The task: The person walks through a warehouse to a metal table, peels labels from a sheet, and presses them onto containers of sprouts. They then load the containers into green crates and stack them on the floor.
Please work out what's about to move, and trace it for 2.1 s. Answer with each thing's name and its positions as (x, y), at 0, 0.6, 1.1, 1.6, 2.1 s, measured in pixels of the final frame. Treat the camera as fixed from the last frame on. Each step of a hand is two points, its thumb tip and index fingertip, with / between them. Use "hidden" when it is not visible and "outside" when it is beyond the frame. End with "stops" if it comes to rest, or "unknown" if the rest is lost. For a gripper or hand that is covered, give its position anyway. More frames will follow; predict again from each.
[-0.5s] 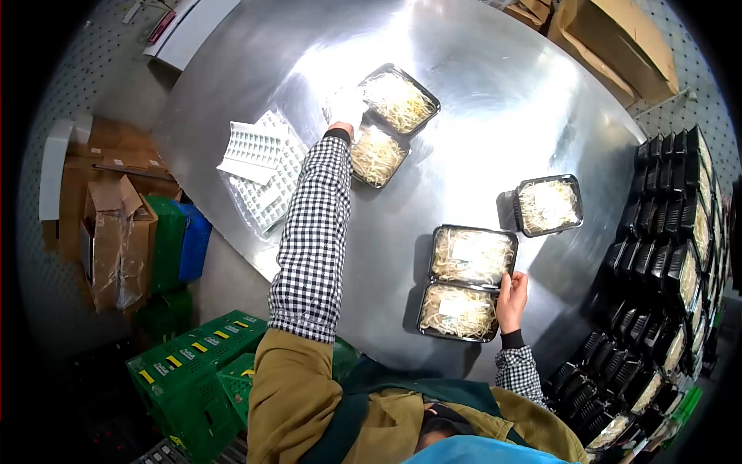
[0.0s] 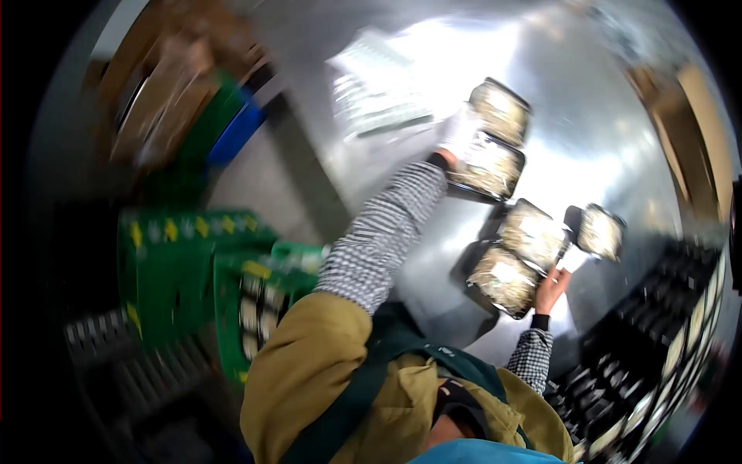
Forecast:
pair of wrapped black sprout trays: (494, 139) (234, 349) (253, 356) (250, 362) (250, 362)
pair of wrapped black sprout trays: (518, 259) (299, 323) (281, 323) (274, 368) (273, 360)
left hand: (471, 121)/(466, 116) (223, 359)/(224, 361) (247, 365)/(248, 368) (276, 376)/(271, 373) (263, 343)/(257, 335)
right hand: (556, 266)/(558, 267) (302, 298)/(307, 288) (265, 299)/(273, 295) (268, 359)/(268, 353) (469, 257)/(476, 252)

